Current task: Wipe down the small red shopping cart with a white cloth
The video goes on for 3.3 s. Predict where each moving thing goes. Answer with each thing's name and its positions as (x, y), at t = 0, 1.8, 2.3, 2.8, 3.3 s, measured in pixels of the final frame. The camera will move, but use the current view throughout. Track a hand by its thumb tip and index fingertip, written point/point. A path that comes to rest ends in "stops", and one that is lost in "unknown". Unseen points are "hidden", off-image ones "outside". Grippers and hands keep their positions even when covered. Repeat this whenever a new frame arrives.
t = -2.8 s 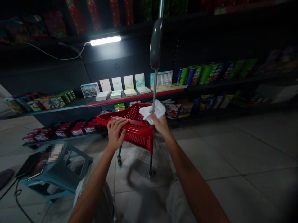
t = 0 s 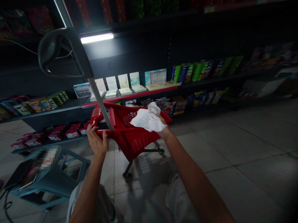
small red shopping cart: (132, 131) (129, 124) stops
white cloth: (149, 119) (140, 124) (135, 125) (137, 130) (141, 120)
left hand: (105, 132)/(99, 128) (140, 132)/(139, 124) (134, 125)/(135, 125) (130, 125)/(131, 123) (125, 128)/(122, 120)
right hand: (153, 114)/(148, 113) (140, 120)/(138, 118) (134, 127)/(136, 120) (140, 122)/(139, 117) (150, 114)/(147, 114)

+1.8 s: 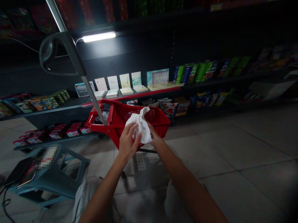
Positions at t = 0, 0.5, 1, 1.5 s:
white cloth: (140, 126) (134, 127) (136, 131) (141, 122)
left hand: (140, 134)/(139, 125) (134, 126)/(134, 126) (129, 126)/(131, 124) (124, 129)/(121, 121)
right hand: (139, 121)/(138, 119) (134, 129)/(136, 121) (139, 123)/(139, 118) (150, 115)/(147, 115)

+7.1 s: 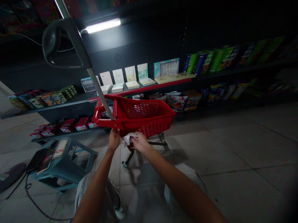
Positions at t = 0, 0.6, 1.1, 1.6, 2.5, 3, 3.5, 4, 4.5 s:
small red shopping cart: (134, 119) (131, 123) (130, 123) (127, 123) (123, 123) (118, 123) (120, 122) (125, 122) (130, 119)
white cloth: (130, 139) (182, 114) (165, 116) (141, 120) (163, 122) (154, 128) (145, 137) (139, 144) (138, 142)
right hand: (134, 135)/(135, 133) (176, 119)/(174, 120) (158, 122)/(158, 121) (135, 126)/(133, 122) (162, 126)/(160, 125) (152, 134)/(151, 133) (143, 141)/(145, 142) (137, 148)/(139, 148) (134, 146)/(137, 146)

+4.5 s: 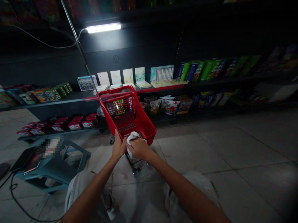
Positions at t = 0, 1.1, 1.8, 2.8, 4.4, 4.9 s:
white cloth: (133, 141) (143, 138) (133, 140) (150, 134) (141, 136) (151, 137)
left hand: (125, 137)/(116, 128) (119, 137)/(115, 126) (120, 135)/(116, 126) stops
right hand: (128, 145)/(131, 145) (143, 145)/(144, 142) (131, 145)/(131, 144) (150, 140)/(148, 137) (143, 140)/(145, 141) unknown

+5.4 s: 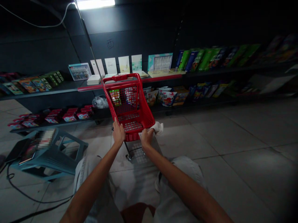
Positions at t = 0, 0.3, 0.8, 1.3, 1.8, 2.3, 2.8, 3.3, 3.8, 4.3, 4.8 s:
small red shopping cart: (129, 110) (129, 109) (128, 108) (128, 107) (127, 109) (126, 109) (127, 111) (127, 115) (126, 120) (124, 126) (125, 128)
white cloth: (155, 128) (154, 129) (146, 135) (134, 137) (132, 138) (142, 130) (151, 121) (148, 119) (144, 113) (143, 109) (143, 112)
left hand: (121, 124)/(116, 117) (121, 124)/(115, 117) (123, 123)/(117, 116) (123, 123)/(117, 115) (120, 125)/(115, 116) (119, 126)/(115, 116) (118, 128)/(113, 118) (116, 134)/(113, 121) (110, 142)/(111, 129) (106, 149)/(105, 135) (106, 126)/(102, 118)
right hand: (146, 130)/(147, 127) (142, 130)/(145, 128) (132, 138)/(134, 135) (129, 136)/(131, 134) (137, 135)/(139, 134) (148, 125)/(147, 125) (149, 122)/(150, 121) (147, 120)/(146, 115) (142, 113)/(142, 110) (142, 110)/(142, 105) (142, 113)/(141, 107)

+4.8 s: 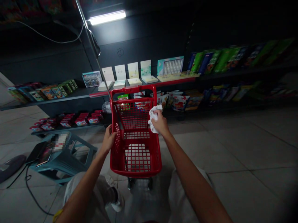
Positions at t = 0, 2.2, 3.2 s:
small red shopping cart: (136, 135) (140, 142) (141, 143)
white cloth: (155, 118) (138, 109) hidden
left hand: (115, 132)/(112, 124) (120, 131)/(119, 119) (121, 131)/(121, 120)
right hand: (153, 119)/(152, 113) (141, 110)/(138, 108) unknown

